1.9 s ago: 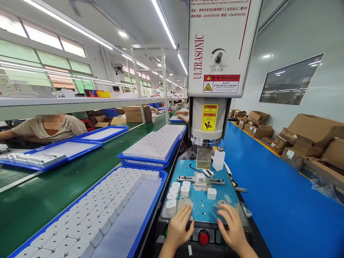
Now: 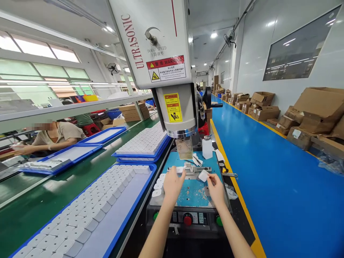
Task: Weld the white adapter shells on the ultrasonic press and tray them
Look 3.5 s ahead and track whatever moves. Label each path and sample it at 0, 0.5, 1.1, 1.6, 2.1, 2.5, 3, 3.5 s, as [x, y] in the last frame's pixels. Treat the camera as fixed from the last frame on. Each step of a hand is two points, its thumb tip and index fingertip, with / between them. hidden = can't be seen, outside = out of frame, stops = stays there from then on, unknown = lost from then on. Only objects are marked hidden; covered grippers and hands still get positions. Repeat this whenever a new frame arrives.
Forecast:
white adapter shell: [180, 170] [172, 176] stops
white adapter shell: [204, 176] [202, 176] [186, 167] [187, 169] [187, 169] [187, 169] [187, 169] [187, 166]
left hand: [182, 170]/[176, 169] [175, 187]/[167, 179] [170, 215]/[174, 203] [172, 207]/[174, 207] [169, 207]/[173, 206] [168, 207]/[173, 206] [178, 199]/[181, 197] [195, 173]/[192, 165]
right hand: [208, 177]/[207, 176] [207, 179]/[205, 177] [190, 167]/[189, 166] [191, 171]/[191, 170] [204, 206]/[204, 199] [206, 202]/[206, 202] [206, 192]/[206, 197] [207, 192]/[205, 196]

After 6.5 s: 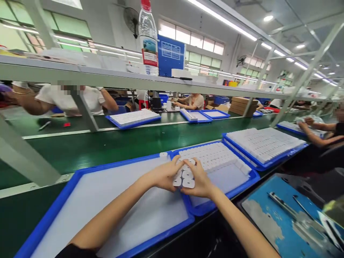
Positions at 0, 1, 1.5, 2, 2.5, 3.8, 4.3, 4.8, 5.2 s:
cluster of white adapter shells: [184, 177] [160, 165] [160, 167] [161, 165] stops
left hand: [175, 190]/[188, 164] [156, 177]/[159, 154] [154, 181]/[158, 152] [155, 177]/[158, 153] [156, 176]/[159, 153] [149, 164]/[152, 153] stops
right hand: [185, 191]/[185, 161] [163, 179]/[164, 158] [166, 183]/[165, 159] [165, 178]/[164, 158] [168, 176]/[167, 159] [171, 172]/[166, 161] stops

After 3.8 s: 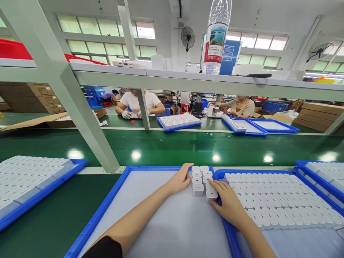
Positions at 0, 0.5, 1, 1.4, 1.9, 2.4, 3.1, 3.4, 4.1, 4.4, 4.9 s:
left hand: [189, 178]/[194, 165] [191, 179]/[195, 169] [191, 178]/[194, 168] [191, 178]/[195, 168] [192, 180]/[199, 169] [192, 181]/[198, 169] [190, 178]/[192, 175] [193, 181]/[195, 180] [189, 180]/[194, 180] [188, 186]/[192, 183] [190, 184]/[194, 184]
right hand: [215, 200]/[209, 181] [217, 199]/[208, 182] [218, 201]/[209, 182] [216, 199]/[210, 181] [216, 204]/[209, 180] [207, 210]/[205, 176] [214, 204]/[211, 180] [212, 204]/[211, 179] [213, 207]/[212, 178] [215, 207]/[211, 180] [213, 202]/[209, 181]

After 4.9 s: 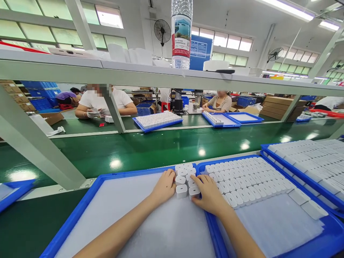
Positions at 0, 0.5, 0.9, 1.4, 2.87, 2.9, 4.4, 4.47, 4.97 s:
white adapter shell: hidden hidden hidden hidden hidden hidden [169, 173] [163, 174] [103, 184]
white adapter shell: hidden hidden hidden hidden [197, 193] [197, 193] [183, 221] outside outside
left hand: [172, 184]/[176, 183] [172, 184]/[175, 183] [174, 183]/[176, 182] [176, 183]/[177, 180] [189, 199]/[193, 198] [189, 200]/[193, 197] [168, 178]/[170, 171] [161, 179]/[163, 172] [101, 187]/[106, 178]
right hand: [196, 196]/[190, 177] [186, 200]/[182, 186] [187, 193]/[182, 188] [188, 190]/[187, 183] [198, 197]/[197, 197] [198, 197]/[197, 198] [180, 223]/[174, 223] outside outside

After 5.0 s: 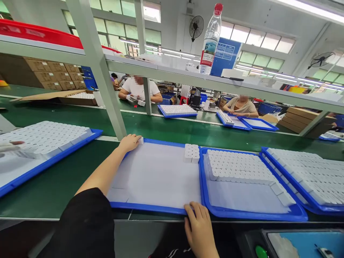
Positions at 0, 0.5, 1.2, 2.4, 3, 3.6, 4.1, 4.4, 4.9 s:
double row of white adapter shells: [212, 166] [212, 166] [212, 166] [213, 170] [214, 171] [233, 176] outside outside outside
right hand: [189, 219]/[183, 207] [192, 225]/[187, 211] [218, 199]/[223, 188] [213, 182]/[220, 183] [213, 183]/[219, 182] [231, 192]/[240, 192] outside outside outside

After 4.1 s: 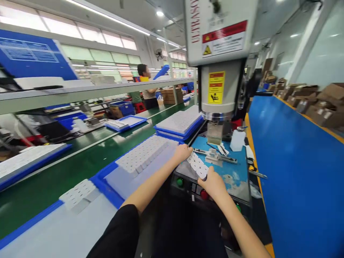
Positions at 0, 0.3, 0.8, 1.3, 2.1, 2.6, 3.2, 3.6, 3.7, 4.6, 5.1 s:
double row of white adapter shells: [198, 166] [218, 171] [216, 171] [212, 169] stops
white adapter shell: hidden hidden hidden hidden [216, 151] [210, 152] [211, 153] [211, 153] [211, 153] [212, 152] [207, 146]
white adapter shell: hidden hidden hidden [225, 183] [225, 183] [225, 183] [225, 183] [225, 183] [225, 183] [229, 184] [224, 155]
left hand: [190, 148]/[188, 152] [209, 156]/[207, 161] [203, 154]/[203, 160] [194, 156]/[196, 160] [192, 156]/[194, 160] [192, 156]/[195, 160] [186, 172]/[189, 172] [187, 170]/[190, 171] [188, 168]/[190, 169] [215, 153]/[210, 153] [209, 145]/[206, 147]
right hand: [201, 179]/[207, 173] [224, 185]/[229, 180] [230, 183]/[230, 173] [234, 182]/[229, 177] [219, 152]/[216, 150] [214, 152]/[212, 153] [227, 188]/[226, 186] [226, 186]/[225, 183] [226, 186]/[225, 184] [234, 185]/[233, 183] [228, 156]/[226, 154]

